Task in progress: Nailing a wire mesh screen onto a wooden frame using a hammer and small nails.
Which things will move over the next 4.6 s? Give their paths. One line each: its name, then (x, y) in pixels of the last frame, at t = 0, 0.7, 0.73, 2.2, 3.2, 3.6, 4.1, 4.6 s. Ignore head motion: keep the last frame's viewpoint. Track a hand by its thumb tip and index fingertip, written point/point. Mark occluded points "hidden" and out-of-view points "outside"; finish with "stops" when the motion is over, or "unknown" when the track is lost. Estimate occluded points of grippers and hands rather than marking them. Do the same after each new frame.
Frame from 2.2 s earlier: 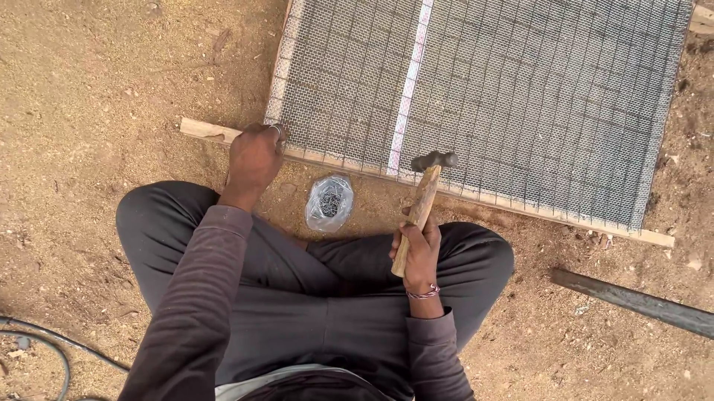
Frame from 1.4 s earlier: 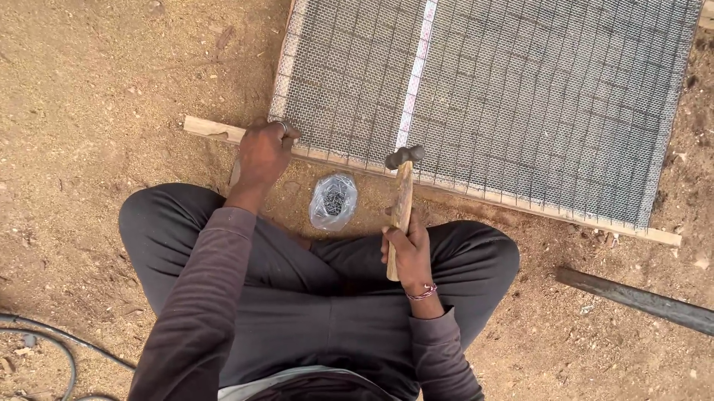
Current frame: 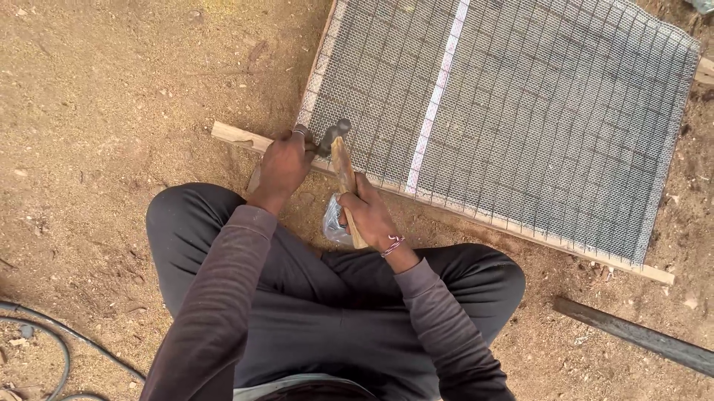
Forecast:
ball-peen hammer with wooden handle: (344, 170) (355, 163) (356, 162) (354, 164) (312, 135) (320, 155) (340, 133) (348, 150)
left hand: (314, 151)/(307, 140) (310, 151)/(304, 139) (310, 152)/(304, 136) (297, 154)/(297, 136) (297, 148)/(295, 135) (299, 156)/(294, 136) stops
right hand: (342, 197)/(343, 188) (350, 194)/(350, 181) (351, 193)/(350, 181) (351, 180)/(350, 174) (319, 168)/(330, 162) (329, 170)/(334, 160) (339, 158)/(338, 155) (360, 171)/(367, 152)

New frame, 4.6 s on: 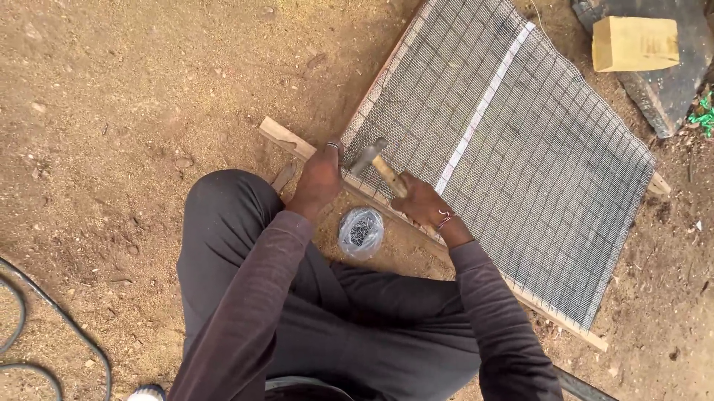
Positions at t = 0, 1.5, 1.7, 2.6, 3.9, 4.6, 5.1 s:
ball-peen hammer with wooden handle: (386, 174) (393, 165) (408, 150) (374, 190) (534, 251) (524, 249) (516, 243)
left hand: (335, 168)/(341, 153) (335, 168)/(339, 152) (326, 157)/(321, 142) (354, 233)/(353, 230) (353, 242)/(358, 233) (422, 211)/(423, 208) (418, 210)/(419, 208)
right hand: (394, 196)/(401, 180) (390, 199)/(398, 182) (395, 191)/(404, 174) (388, 209)/(396, 200) (504, 249)/(513, 256) (497, 250)/(505, 252) (492, 249)/(501, 251)

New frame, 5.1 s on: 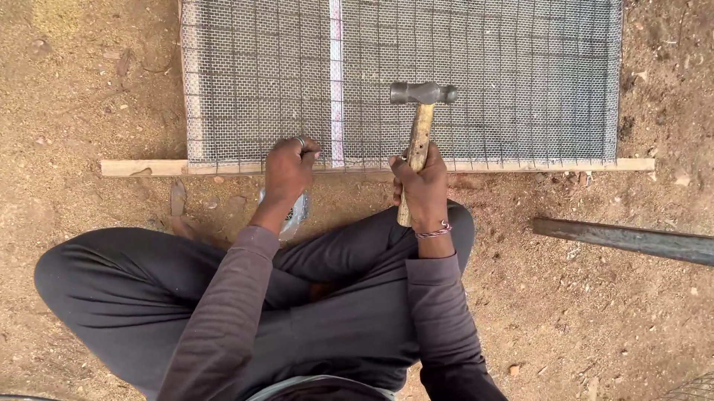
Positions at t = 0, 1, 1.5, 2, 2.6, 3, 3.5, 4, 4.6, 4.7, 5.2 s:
ball-peen hammer with wooden handle: (419, 136) (339, 162) (341, 155) (335, 175) (345, 138) (348, 132) (353, 119) (342, 135) (347, 147) (358, 112) (347, 144)
left hand: (315, 151)/(316, 149) (314, 160)/(300, 116) (313, 161)/(297, 121) (308, 161)/(298, 123) (290, 155)/(288, 151) (288, 158)/(288, 154) (289, 158)/(288, 156) (291, 159)/(290, 156) (293, 161)/(291, 150) (292, 161)/(290, 157) (291, 157)/(287, 149)
right hand: (394, 158)/(406, 155) (346, 203)/(347, 146) (346, 208)/(345, 145) (342, 216)/(334, 158) (359, 195)/(349, 132) (363, 192)/(352, 133) (357, 170)/(355, 113) (347, 148)/(340, 101) (360, 173)/(346, 137) (361, 141)/(357, 99) (357, 154)/(350, 124)

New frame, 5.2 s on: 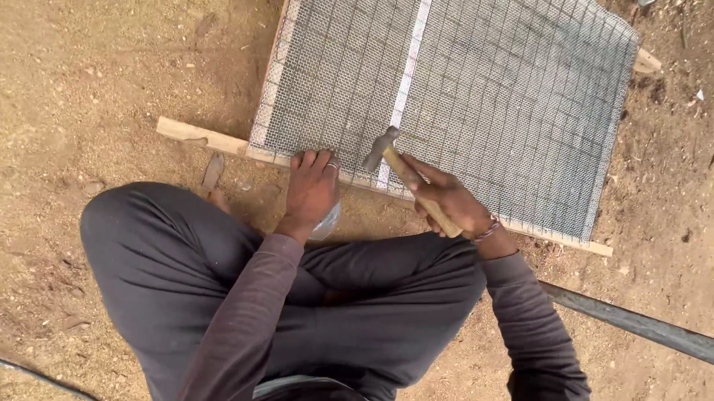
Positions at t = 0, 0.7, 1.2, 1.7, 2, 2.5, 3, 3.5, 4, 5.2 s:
ball-peen hammer with wooden handle: (404, 173) (382, 200) (396, 201) (412, 205) (415, 204) (416, 204) (413, 202) stops
left hand: (338, 169)/(336, 161) (336, 168)/(334, 164) (324, 189)/(320, 185) (317, 216)/(322, 205) (319, 216)/(321, 208) (322, 199)/(322, 187) (289, 10)/(284, 2) (269, 101)/(265, 97) (277, 112)/(278, 108) (265, 116)/(262, 117)
right hand: (415, 185)/(407, 156) (381, 235)/(389, 192) (390, 232)/(403, 192) (406, 230)/(425, 194) (409, 231)/(427, 195) (409, 229)/(428, 192) (408, 227)/(423, 192) stops

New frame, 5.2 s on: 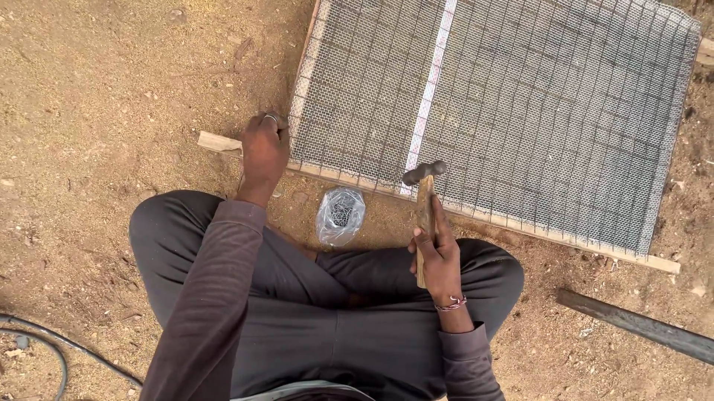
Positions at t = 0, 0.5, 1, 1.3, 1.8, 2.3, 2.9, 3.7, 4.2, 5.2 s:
ball-peen hammer with wooden handle: (424, 206) (315, 106) (291, 81) (291, 79) (307, 82) (322, 87) (329, 91) (297, 125) (315, 121) (325, 126)
left hand: (287, 128)/(285, 129) (277, 128)/(278, 128) (274, 137)/(274, 129) (277, 132)/(278, 124) (271, 131)/(273, 125) (272, 132)/(272, 125) (279, 130)/(273, 126) (280, 126)/(232, 104) (277, 129)/(231, 109) (278, 131)/(253, 125)
right hand: (417, 232)/(435, 196) (305, 143)/(330, 120) (280, 119)/(307, 92) (281, 120)/(306, 92) (291, 119)/(312, 96) (303, 122)/(322, 103) (310, 127)/(328, 105) (300, 163)/(312, 131) (318, 161)/(331, 131) (332, 167)/(341, 134)

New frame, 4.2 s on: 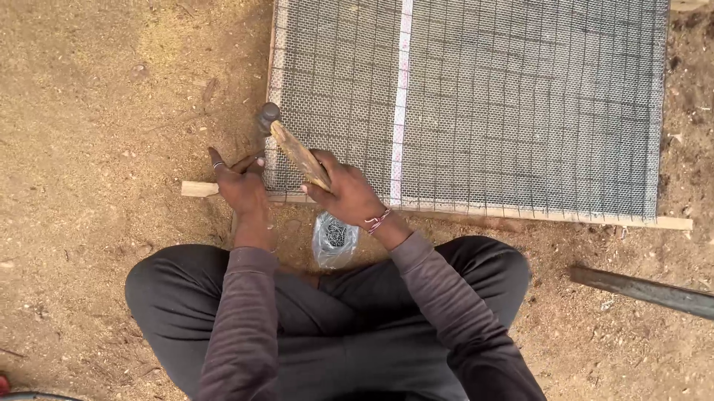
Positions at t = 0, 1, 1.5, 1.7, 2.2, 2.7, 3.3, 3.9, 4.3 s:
ball-peen hammer with wooden handle: (293, 149) (305, 152) (301, 155) (292, 156) (287, 158) (281, 164) (304, 170) (284, 155) (252, 153)
left hand: (260, 160)/(211, 149) (262, 161)/(236, 159) (257, 160)/(228, 157) (261, 157)/(225, 156) (270, 158)/(247, 157) (268, 164)/(242, 156) (266, 170)/(223, 146) (263, 169)/(238, 166) (264, 165)/(256, 170)
right hand: (304, 188)/(312, 155) (320, 191)/(322, 156) (315, 192)/(318, 155) (311, 194)/(311, 158) (302, 190)/(307, 165) (297, 195)/(299, 162) (314, 207)/(314, 176) (295, 190)/(298, 155) (266, 188)/(266, 148)

